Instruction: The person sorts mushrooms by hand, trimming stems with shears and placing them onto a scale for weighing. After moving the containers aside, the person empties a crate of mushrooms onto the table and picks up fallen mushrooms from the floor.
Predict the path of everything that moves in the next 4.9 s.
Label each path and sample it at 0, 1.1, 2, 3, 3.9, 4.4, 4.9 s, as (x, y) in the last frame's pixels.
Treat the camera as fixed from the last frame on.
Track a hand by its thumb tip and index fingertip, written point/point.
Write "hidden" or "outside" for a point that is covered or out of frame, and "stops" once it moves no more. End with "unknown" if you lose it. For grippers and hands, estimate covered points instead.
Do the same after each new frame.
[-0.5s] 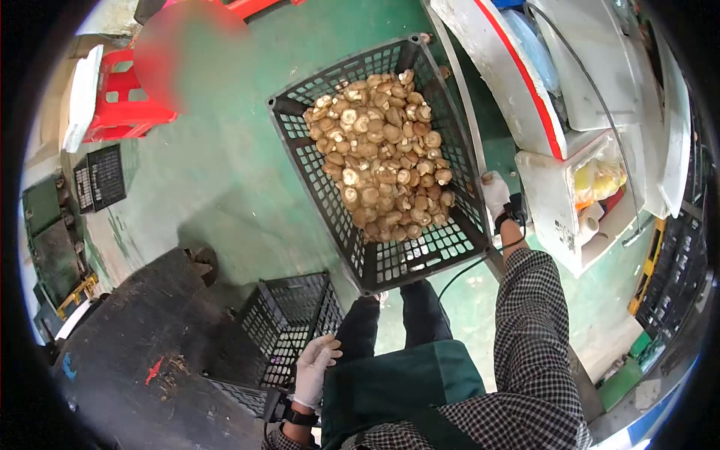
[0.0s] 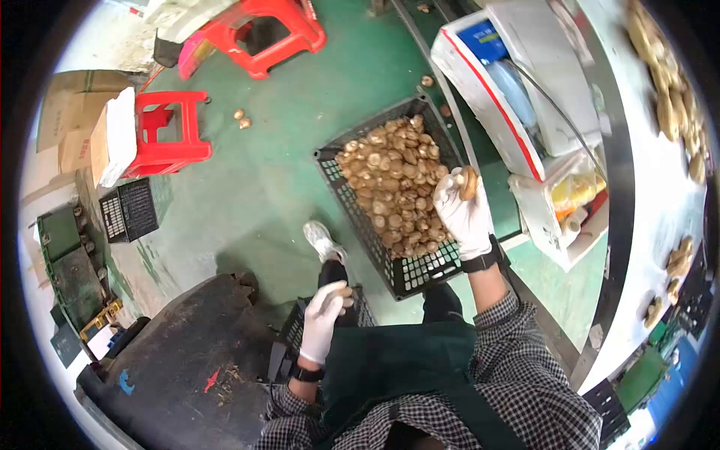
large brown mushroom: (468, 183) (346, 117) (364, 105) hidden hidden hidden (398, 93)
small brown mushroom: (238, 115) (238, 115) (257, 109) hidden hidden hidden hidden
small brown mushroom: (244, 123) (244, 123) (260, 124) hidden hidden hidden hidden
brown and white mushroom: (426, 81) (426, 81) (426, 81) (426, 81) (413, 79) (405, 78) (367, 86)
left hand: (338, 295)/(342, 283) (218, 144)/(203, 143) (264, 117)/(261, 111) (390, 54)/(399, 50) (422, 84)/(436, 83) (401, 77)/(409, 76) (363, 88)/(381, 83)
right hand: (480, 177)/(462, 171) (348, 107)/(364, 105) (360, 103)/(368, 105) (444, 103)/(454, 119) (470, 81)/(477, 88) (435, 71)/(435, 76) (381, 92)/(394, 95)

